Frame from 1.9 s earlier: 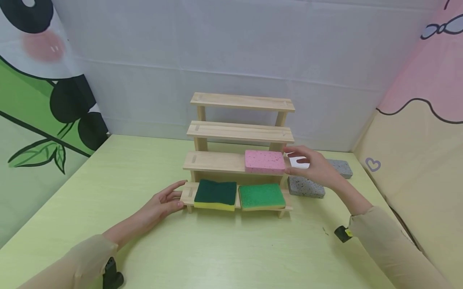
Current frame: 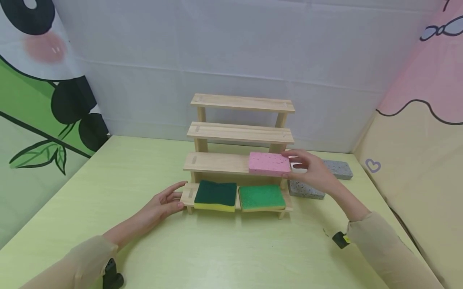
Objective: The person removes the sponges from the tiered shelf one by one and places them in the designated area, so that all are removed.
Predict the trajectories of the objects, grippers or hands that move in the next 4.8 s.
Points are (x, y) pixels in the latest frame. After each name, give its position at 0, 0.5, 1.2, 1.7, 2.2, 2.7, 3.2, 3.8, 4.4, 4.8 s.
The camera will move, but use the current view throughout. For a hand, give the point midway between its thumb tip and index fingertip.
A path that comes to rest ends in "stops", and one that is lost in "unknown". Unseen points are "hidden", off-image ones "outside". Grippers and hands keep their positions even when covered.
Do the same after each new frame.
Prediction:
pink sponge: (269, 163) (277, 164) (297, 161) (316, 161) (330, 165) (338, 170) (343, 178) (346, 188) stops
right hand: (275, 164) (282, 164) (302, 162) (319, 162) (335, 166) (344, 172) (347, 178) (348, 187) stops

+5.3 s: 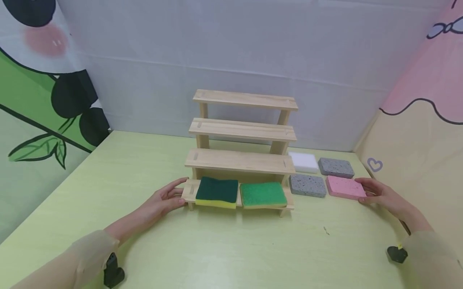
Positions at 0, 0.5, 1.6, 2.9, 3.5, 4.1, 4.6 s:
right hand: (350, 189) (350, 188) (348, 171) (270, 166) (246, 175) (232, 185) (226, 187)

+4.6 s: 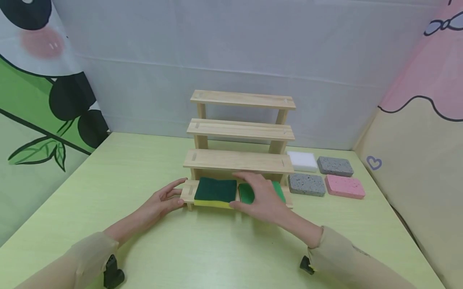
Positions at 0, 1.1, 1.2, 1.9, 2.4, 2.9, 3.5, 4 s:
dark green and yellow sponge: (216, 192) (215, 192) (215, 192) (222, 184) (235, 179) (252, 177) (273, 176) (288, 179)
right hand: (225, 188) (219, 193) (219, 193) (226, 186) (239, 182) (255, 179) (278, 177) (293, 180)

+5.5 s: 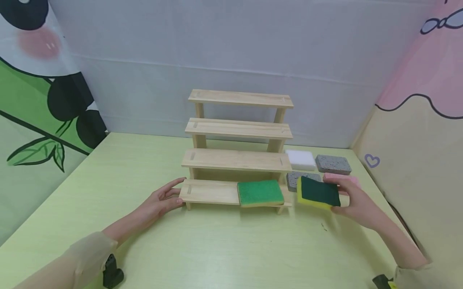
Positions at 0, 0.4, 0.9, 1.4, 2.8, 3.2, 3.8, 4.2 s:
dark green and yellow sponge: (318, 193) (316, 201) (314, 208) (314, 212) (313, 213) (313, 213) (310, 219) (310, 219)
right hand: (319, 195) (317, 202) (314, 208) (313, 214) (311, 213) (311, 212) (309, 205) (302, 199)

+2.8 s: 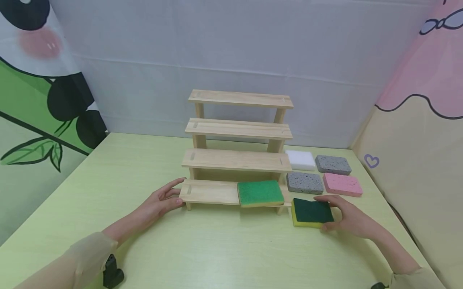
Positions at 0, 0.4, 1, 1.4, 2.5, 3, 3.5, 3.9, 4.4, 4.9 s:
bright green sponge: (260, 193) (260, 193) (260, 193) (260, 193) (260, 193) (260, 193) (260, 193) (261, 194) (269, 196) (288, 196)
right hand: (310, 212) (311, 212) (309, 205) (301, 198) (275, 191) (265, 191) (263, 191) (263, 193) (271, 195) (290, 196)

